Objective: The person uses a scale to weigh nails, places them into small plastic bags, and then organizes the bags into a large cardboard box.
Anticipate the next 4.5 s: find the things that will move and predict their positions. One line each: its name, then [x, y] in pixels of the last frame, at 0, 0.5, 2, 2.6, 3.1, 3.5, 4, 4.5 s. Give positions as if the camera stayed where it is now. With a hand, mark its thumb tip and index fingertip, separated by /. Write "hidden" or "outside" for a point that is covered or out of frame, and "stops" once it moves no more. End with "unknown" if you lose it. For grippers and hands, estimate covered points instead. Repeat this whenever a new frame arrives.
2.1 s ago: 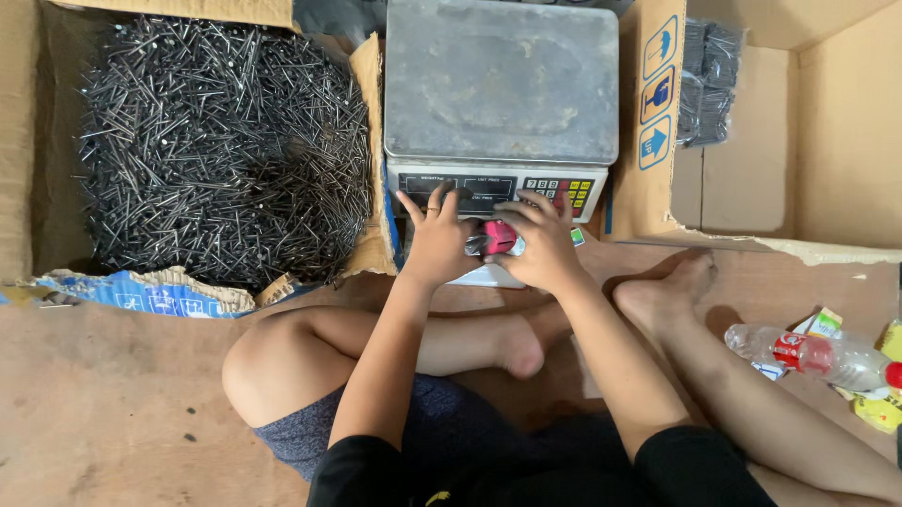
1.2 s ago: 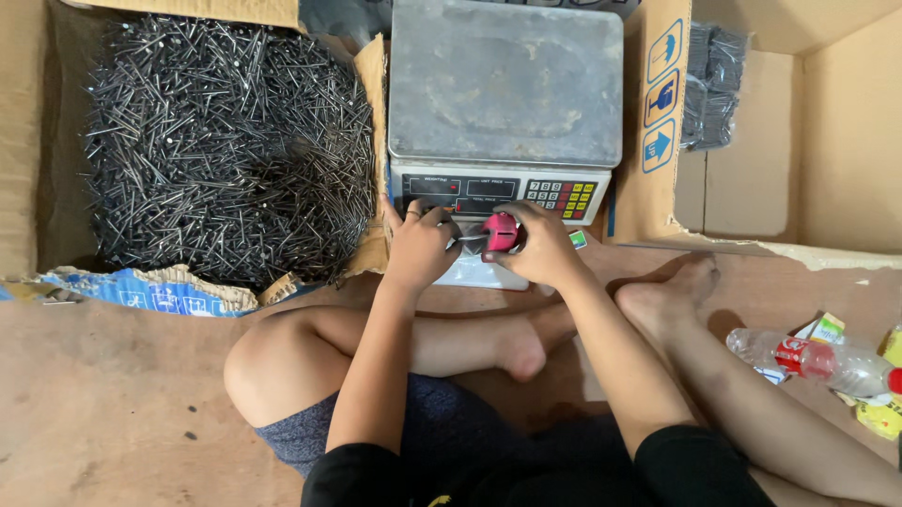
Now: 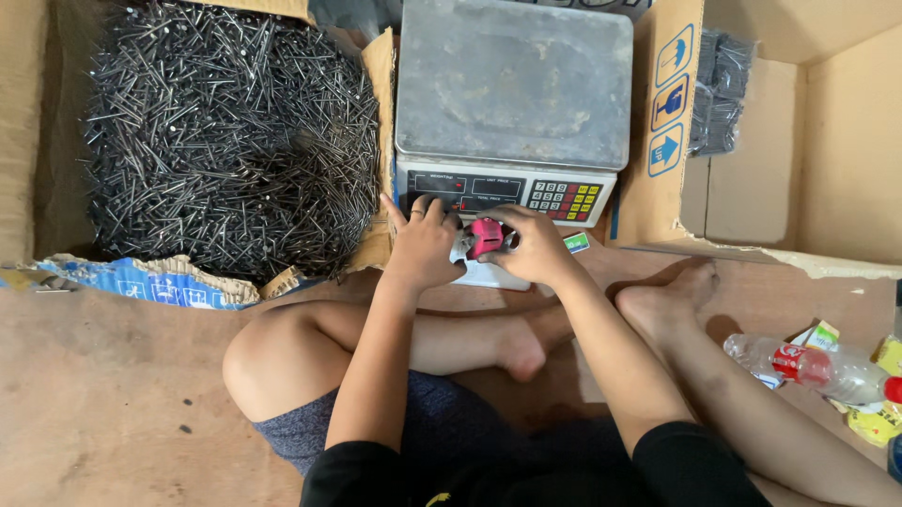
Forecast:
pink stapler: [486, 237] [489, 235] hidden [551, 255] stops
small plastic bag filled with nails: [464, 244] [466, 240] [491, 245] [486, 259] [489, 250] [490, 249] [484, 246] [621, 273]
left hand: [460, 268]/[451, 226] [468, 259]/[460, 237] [459, 255]/[456, 251] [467, 296]/[468, 268] [471, 268]/[477, 247] [470, 256]/[474, 253] [474, 253]/[484, 237] [604, 291]/[609, 260]
right hand: [477, 259]/[477, 215] [480, 257]/[479, 217] [518, 258]/[520, 250] [497, 286]/[491, 279] [500, 267]/[489, 256] [506, 267]/[495, 259] [502, 258]/[490, 243] [634, 293]/[631, 273]

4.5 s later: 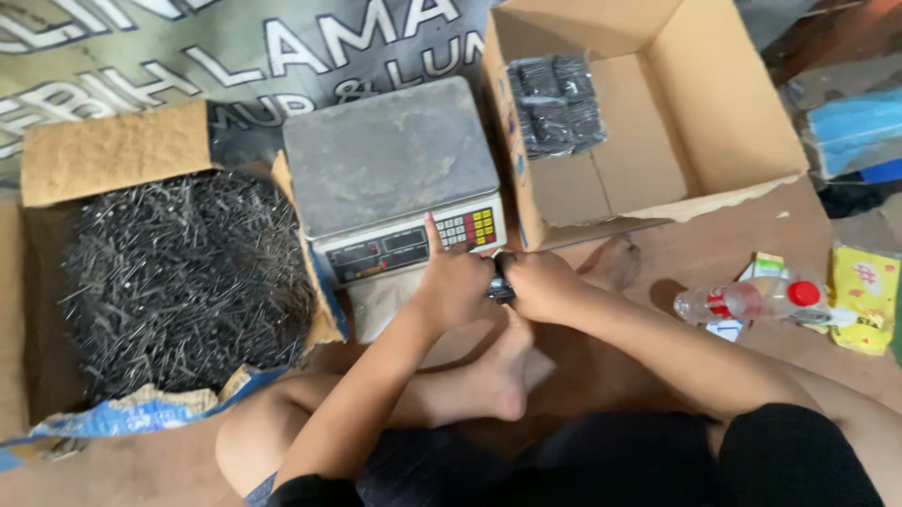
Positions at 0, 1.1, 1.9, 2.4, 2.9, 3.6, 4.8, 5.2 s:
small plastic bag filled with nails: [499, 280] [609, 89] [614, 85] [614, 84] [620, 82] [621, 122] stops
large cardboard box with blue handling symbols: [630, 120] [630, 120] [630, 120] [630, 120] [630, 120] [630, 120] [670, 118] [639, 120]
left hand: [486, 300]/[485, 273] [586, 147]/[581, 123] [592, 149]/[586, 113] [589, 157]/[586, 111] [585, 157]/[590, 109] [559, 190]/[566, 139] [531, 211]/[541, 166] [565, 255]/[558, 217]
right hand: [519, 293]/[512, 278] [605, 153]/[585, 124] [593, 148]/[588, 112] [592, 158]/[593, 109] [595, 155]/[596, 104] [589, 198]/[573, 145] [531, 201]/[537, 199] [592, 247]/[594, 240]

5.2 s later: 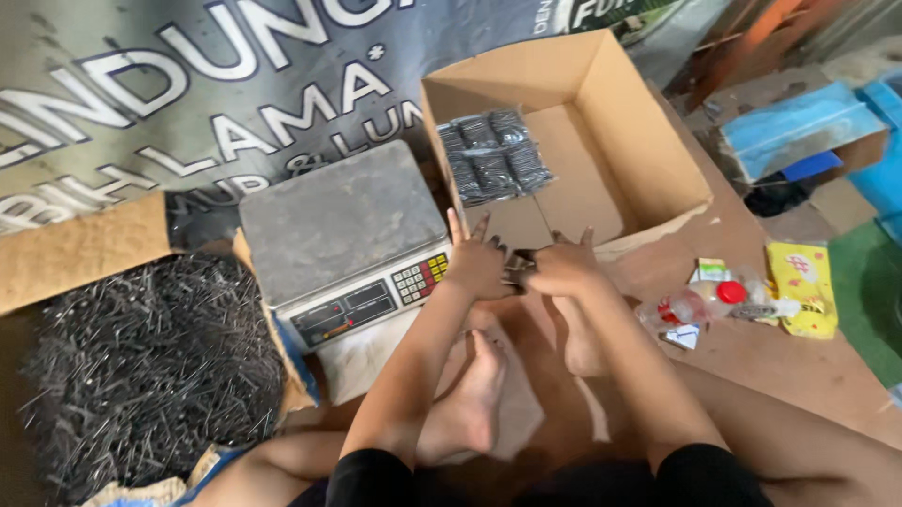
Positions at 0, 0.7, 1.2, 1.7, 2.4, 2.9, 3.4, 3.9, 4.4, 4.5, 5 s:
large cardboard box with blue handling symbols: [557, 158] [574, 173] [580, 195] [580, 199] [580, 213] stops
left hand: [514, 290]/[504, 255] [531, 301]/[521, 300] [532, 335]/[531, 343] [500, 263]/[504, 239] [483, 288]/[511, 278] [496, 258]/[528, 211] [513, 250]/[524, 210] [378, 328]/[363, 266] [284, 389]/[228, 342] [302, 387]/[257, 344] [346, 371]/[343, 356]
right hand: [534, 279]/[538, 271] [568, 319]/[581, 306] [563, 368]/[573, 334] [543, 280]/[536, 226] [556, 333]/[558, 298] [562, 265]/[549, 220] [538, 262]/[539, 209] [414, 315]/[382, 242] [331, 370]/[317, 350] [344, 357]/[338, 350] [370, 368]/[363, 362]

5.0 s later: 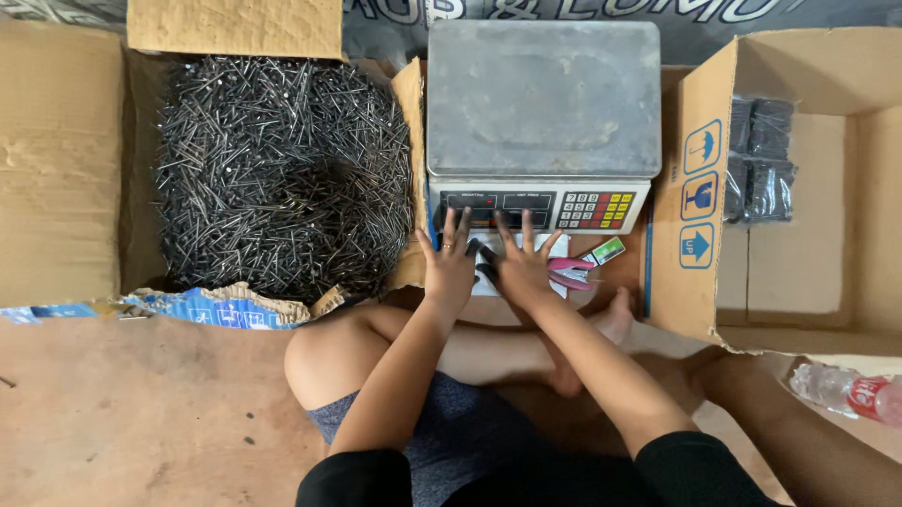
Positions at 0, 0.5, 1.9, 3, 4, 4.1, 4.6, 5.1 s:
empty clear plastic bag: [486, 268] [490, 246] [525, 166] [478, 162] [536, 217] [537, 218] [534, 158] [516, 156]
left hand: [471, 262]/[473, 244] [476, 279]/[465, 249] [484, 202]/[477, 191] [452, 171]/[413, 147] [523, 224]/[527, 210] [516, 213]/[524, 214] [507, 194]/[511, 197] [502, 194]/[488, 191]
right hand: [493, 268]/[486, 258] [504, 237]/[508, 237] [522, 181]/[521, 176] [514, 200]/[514, 158] [561, 213]/[533, 196] [563, 212]/[532, 196] [543, 174]/[566, 141] [532, 189]/[526, 194]

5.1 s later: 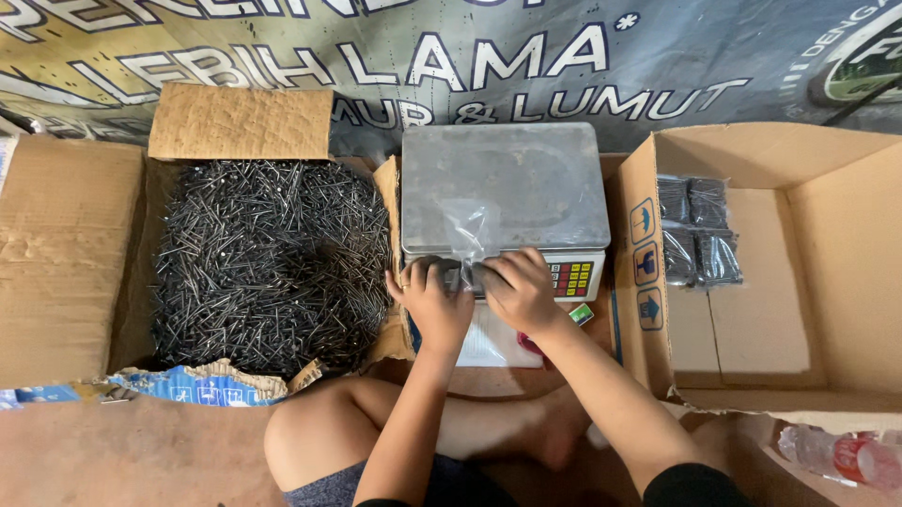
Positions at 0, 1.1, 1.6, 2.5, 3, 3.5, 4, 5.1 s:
empty clear plastic bag: [469, 242] [468, 263] [484, 266] [466, 251] [470, 269] [465, 250] [465, 256] [442, 259]
left hand: [463, 275]/[449, 273] [469, 280]/[450, 298] [490, 299]/[470, 302] [462, 270]/[439, 270] [469, 276]/[452, 284] [440, 265]/[437, 283] [439, 267]/[430, 271] [421, 266]/[415, 278]
right hand: [483, 271]/[479, 274] [492, 246]/[492, 245] [507, 241]/[504, 238] [478, 279]/[475, 266] [483, 265]/[490, 250] [495, 256]/[492, 267] [490, 273]/[487, 268] [468, 253]/[468, 261]

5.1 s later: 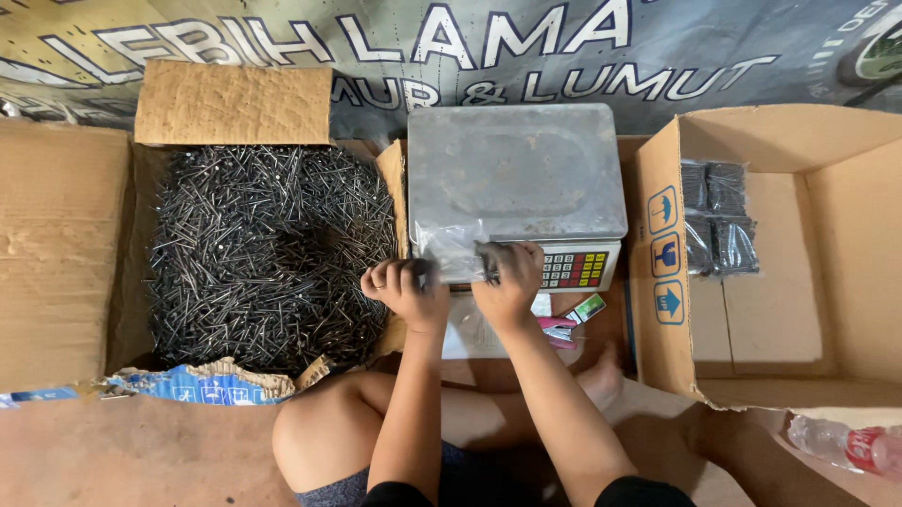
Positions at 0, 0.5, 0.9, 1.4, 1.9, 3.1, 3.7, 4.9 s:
empty clear plastic bag: [451, 248] [459, 254] [467, 250] [503, 219] [512, 183] [514, 173] [506, 181] [509, 182]
left hand: [428, 254]/[422, 268] [430, 247]/[423, 259] [457, 260]/[443, 247] [482, 232]/[495, 224] [492, 188]/[502, 186] [490, 174]/[485, 171] [478, 176]/[474, 180] [486, 177]/[498, 177]
right hand: [480, 242]/[480, 251] [480, 260]/[486, 250] [487, 254]/[477, 249] [534, 214]/[516, 209] [547, 177]/[543, 185] [523, 162]/[525, 164] [520, 169]/[520, 176] [527, 179]/[525, 166]

